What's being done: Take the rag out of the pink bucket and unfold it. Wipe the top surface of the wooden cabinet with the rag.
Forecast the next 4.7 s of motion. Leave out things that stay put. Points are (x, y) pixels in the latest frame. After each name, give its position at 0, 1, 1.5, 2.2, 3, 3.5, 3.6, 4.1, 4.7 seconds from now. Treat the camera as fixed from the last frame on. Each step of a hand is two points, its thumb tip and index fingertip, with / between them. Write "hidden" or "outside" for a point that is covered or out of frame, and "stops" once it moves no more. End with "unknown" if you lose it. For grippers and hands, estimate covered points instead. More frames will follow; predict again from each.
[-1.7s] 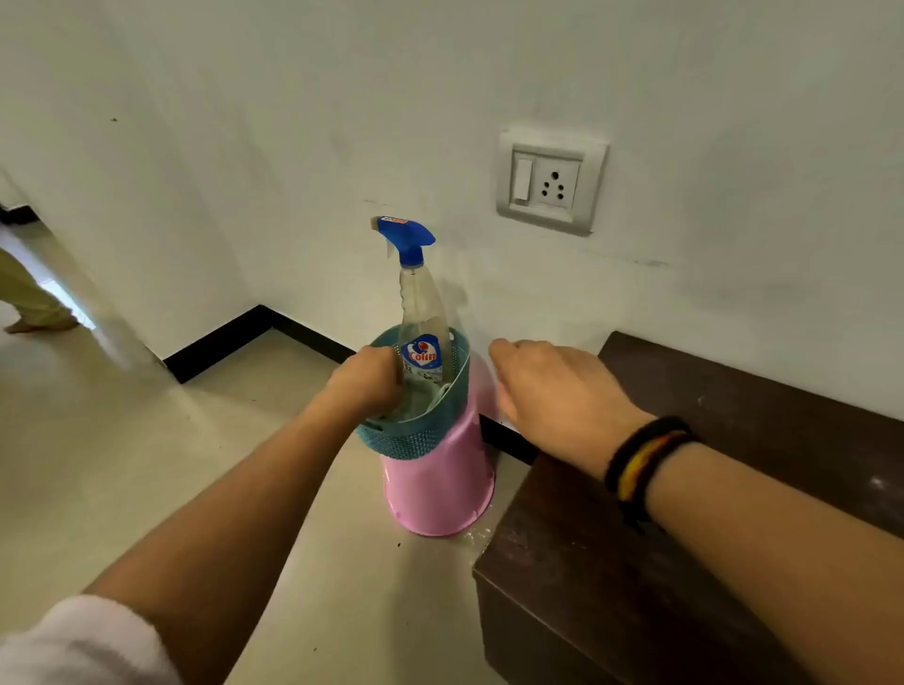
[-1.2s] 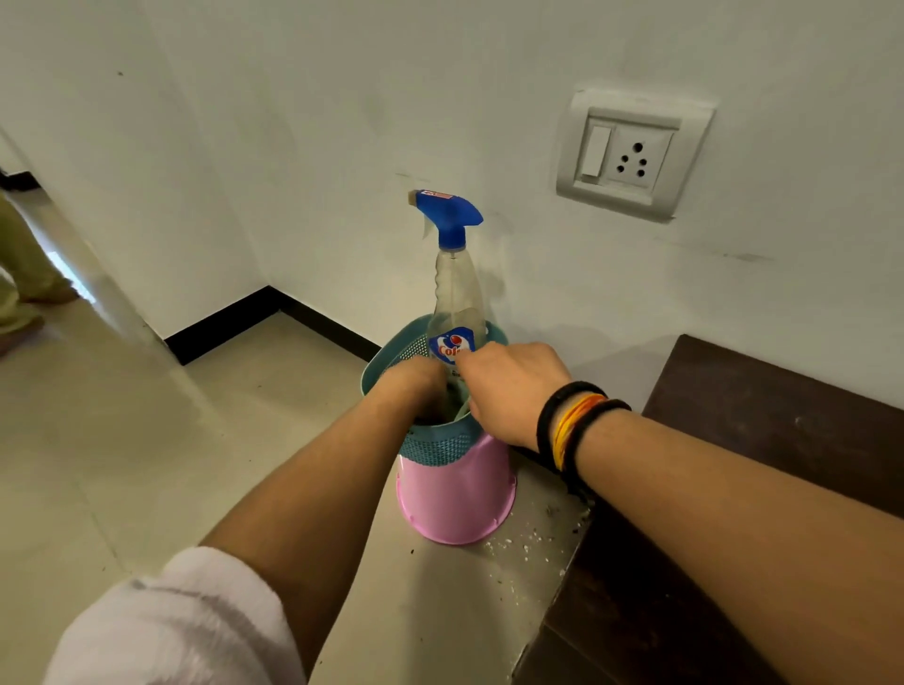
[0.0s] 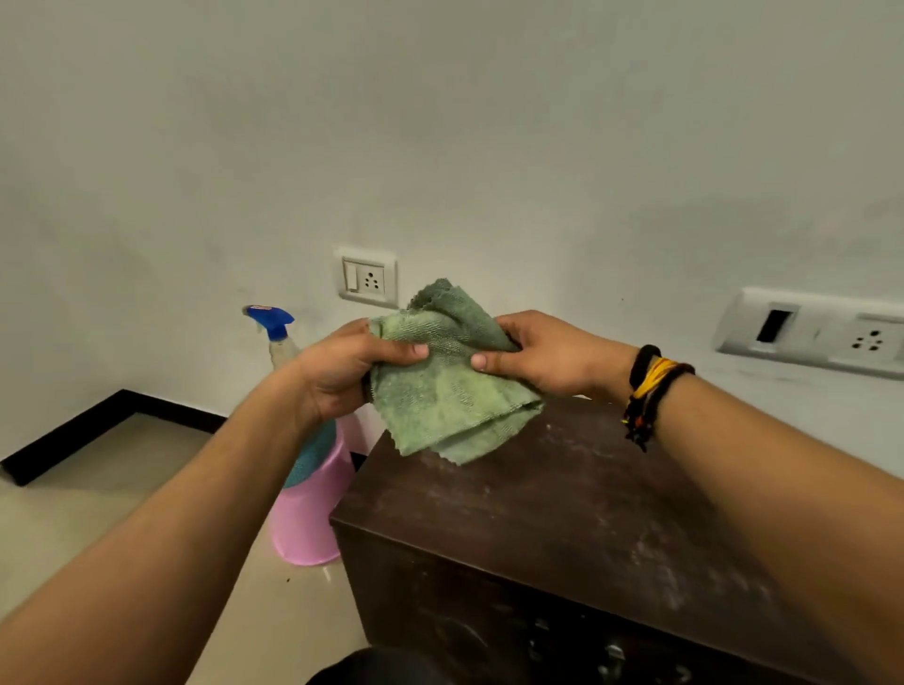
light green rag: (446, 379) (428, 425) (467, 440) (447, 445) (484, 518) (420, 479) (433, 519) (519, 465) (568, 449)
left hand: (430, 364)/(442, 344) (459, 407)/(452, 378) (502, 423)/(496, 391) (482, 427)/(480, 397) (528, 504)/(513, 455) (461, 456)/(438, 420) (476, 500)/(450, 453) (562, 447)/(549, 414) (609, 441)/(602, 411)
right hand: (469, 359)/(466, 356) (510, 420)/(508, 394) (516, 420)/(514, 393) (522, 425)/(523, 398) (562, 461)/(554, 426) (578, 468)/(573, 433) (582, 468)/(578, 432) (603, 472)/(601, 435) (629, 473)/(622, 434)

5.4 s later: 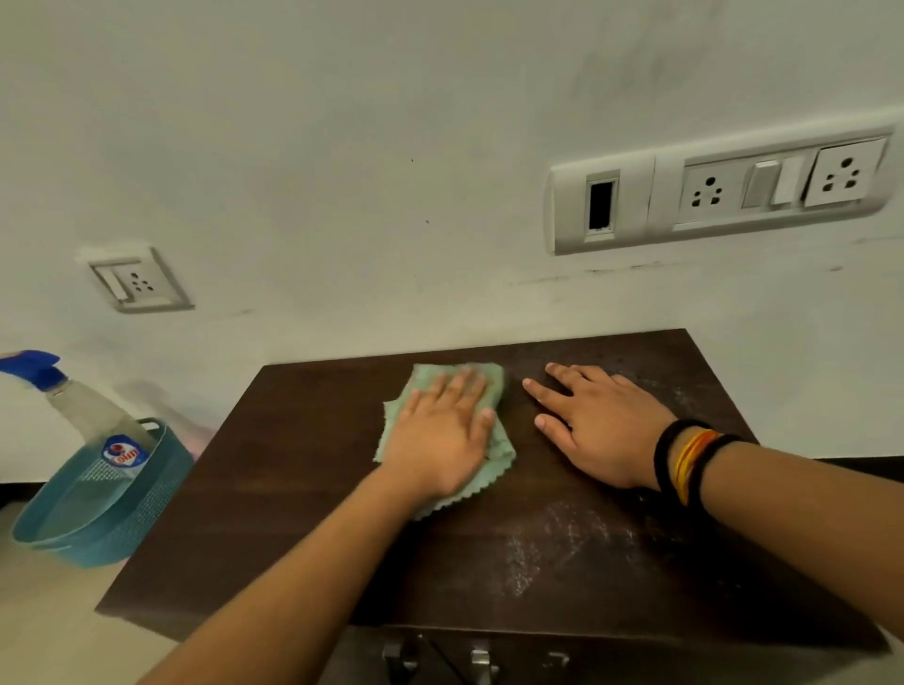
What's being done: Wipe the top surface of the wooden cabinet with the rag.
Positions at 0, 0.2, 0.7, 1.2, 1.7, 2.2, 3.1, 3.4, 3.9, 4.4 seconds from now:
light green rag: (445, 432) (448, 520) (481, 485) (612, 553) (570, 437) (586, 446) (569, 385) (638, 371) (749, 542) (665, 556)
left hand: (490, 403)/(481, 363) (500, 490)/(485, 429) (537, 459)/(523, 408) (691, 558)/(669, 474) (626, 415)/(608, 372) (643, 426)/(616, 379) (612, 361)/(590, 332) (695, 349)/(675, 316) (854, 563)/(811, 470) (752, 661)/(704, 538)
right hand: (537, 409)/(524, 370) (564, 427)/(546, 386) (633, 455)/(608, 400) (741, 494)/(714, 421) (756, 476)/(742, 409) (734, 441)/(724, 389) (753, 380)/(715, 362) unknown

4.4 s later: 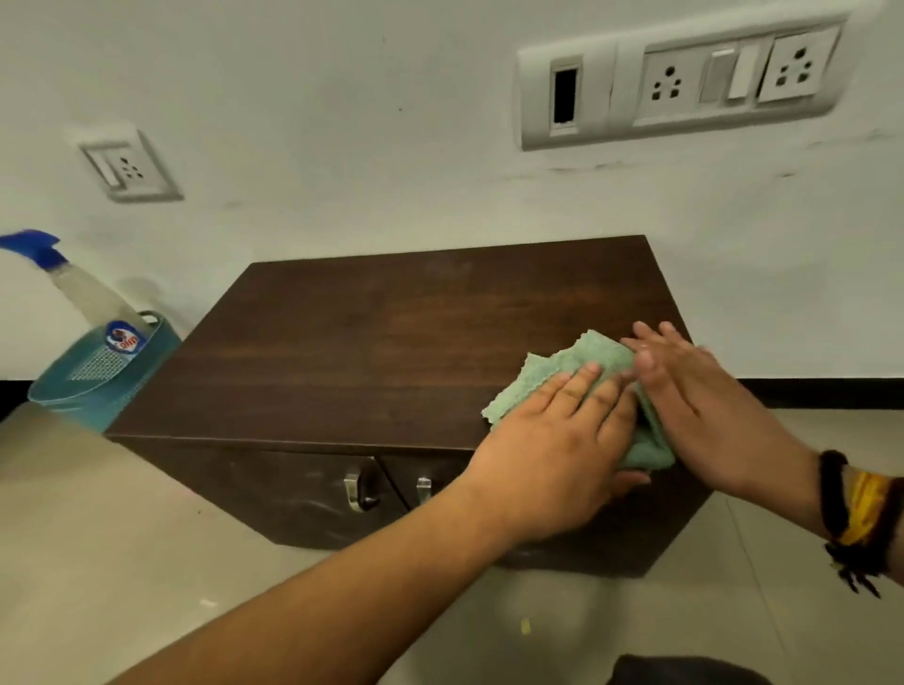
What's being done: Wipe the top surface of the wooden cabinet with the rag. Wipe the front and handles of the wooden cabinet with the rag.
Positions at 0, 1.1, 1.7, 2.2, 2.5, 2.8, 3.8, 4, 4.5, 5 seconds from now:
light green rag: (581, 403) (138, 412) (201, 477) (170, 460) (225, 483) (226, 495) (258, 515) (256, 521) (279, 521) (285, 520)
left hand: (634, 473)/(617, 391) (144, 408)/(155, 377) (237, 469)/(205, 459) (182, 449)/(135, 453) (254, 468)/(210, 462) (212, 475)/(192, 481) (232, 495)/(217, 503) (213, 512)/(219, 514) (247, 505)/(237, 512) (258, 509)/(241, 518)
right hand: (641, 359)/(619, 338) (582, 463)/(553, 363) (277, 450)/(249, 402) (280, 451)/(232, 418) (259, 452)/(211, 421) (257, 452)/(210, 422) (242, 452)/(193, 420) (245, 454)/(193, 419) (238, 452)/(177, 419) (237, 453)/(178, 422)

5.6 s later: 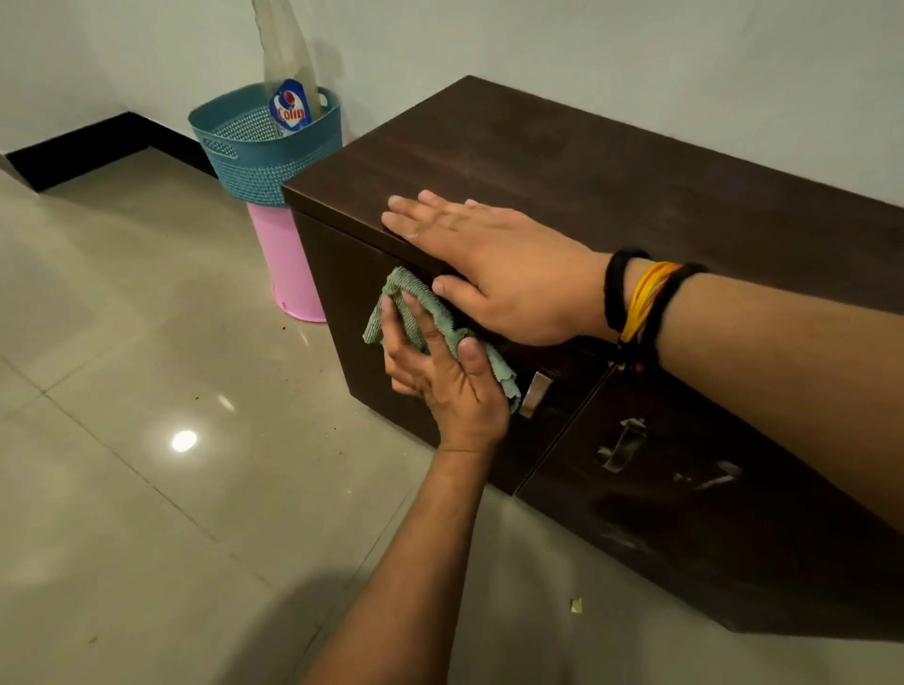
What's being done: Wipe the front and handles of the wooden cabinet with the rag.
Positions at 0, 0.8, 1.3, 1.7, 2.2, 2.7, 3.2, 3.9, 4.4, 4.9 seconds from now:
light green rag: (434, 335) (444, 419) (475, 449) (435, 395) (443, 321) (538, 485) (542, 467) (550, 467) (609, 516) (695, 512)
left hand: (460, 333)/(409, 292) (432, 395)/(396, 390) (448, 418)/(423, 423) (441, 374)/(395, 358) (482, 340)/(440, 281) (538, 461)/(489, 445) (574, 473)/(520, 427) (578, 474)/(534, 433) (625, 506)/(568, 476) (757, 536)/(713, 480)
right hand: (437, 274)/(388, 206) (442, 281)/(389, 205) (444, 278)/(394, 205) (489, 288)/(447, 235) (494, 283)/(454, 236) (504, 305)/(462, 237) (608, 358)/(554, 288) (596, 348)/(546, 278) (641, 368)/(593, 291) (726, 382)/(668, 317)

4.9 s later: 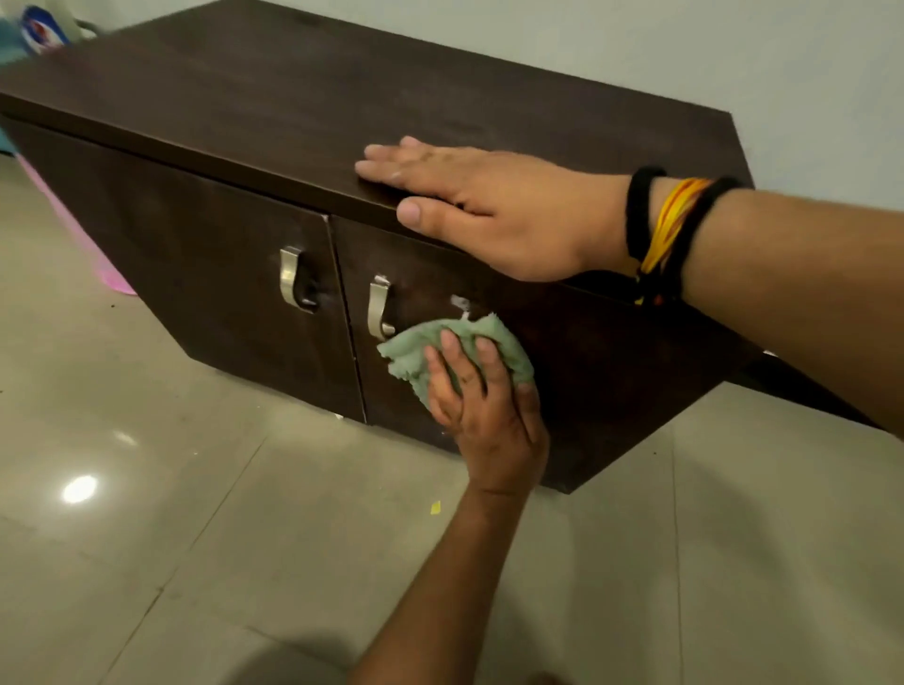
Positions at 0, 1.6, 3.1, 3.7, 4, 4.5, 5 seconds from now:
light green rag: (459, 360) (598, 369) (440, 408) (393, 404) (399, 392) (274, 351) (259, 293)
left hand: (514, 371)/(466, 326) (621, 404)/(678, 361) (412, 393)/(382, 393) (364, 392)/(357, 399) (367, 377)/(338, 380) (225, 304)/(225, 297) (259, 286)/(252, 261)
right hand: (408, 203)/(370, 162) (604, 272)/(555, 222) (609, 278)/(557, 224) (613, 279)/(553, 227) (606, 280)/(553, 224) (604, 279)/(546, 228) (311, 271)/(303, 294)

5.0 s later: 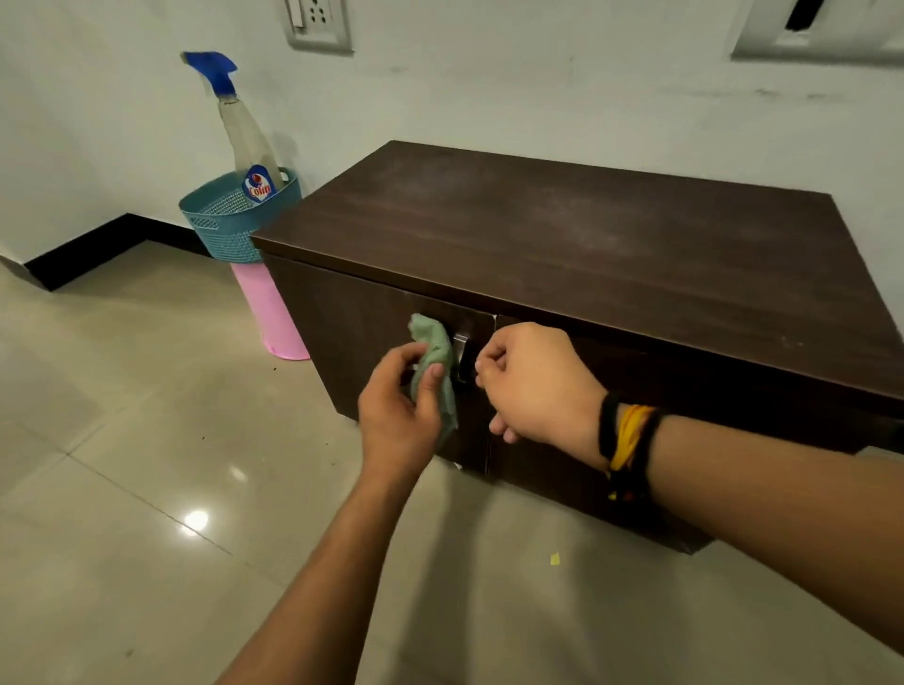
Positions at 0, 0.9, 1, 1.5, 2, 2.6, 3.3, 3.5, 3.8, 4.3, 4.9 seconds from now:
light green rag: (434, 371) (444, 363) (447, 375) (446, 359) (446, 346) (455, 418) (515, 384) (514, 384) (511, 406) (513, 398) (481, 458)
left hand: (435, 366)/(429, 347) (447, 354)/(449, 342) (444, 377)/(444, 364) (450, 346)/(446, 337) (448, 343)/(448, 336) (457, 403)/(459, 399) (520, 374)/(512, 361) (515, 385)/(513, 377) (506, 400)/(508, 388) (507, 396)/(511, 391) (466, 422)/(469, 425)
right hand: (483, 357)/(474, 374) (468, 355)/(460, 370) (465, 353)/(458, 370) (469, 346)/(458, 365) (467, 345)/(458, 360) (479, 352)/(471, 367) (537, 371)/(530, 385) (541, 371)/(529, 384) (534, 368)/(528, 384) (533, 369)/(527, 385) (534, 376)/(530, 387)

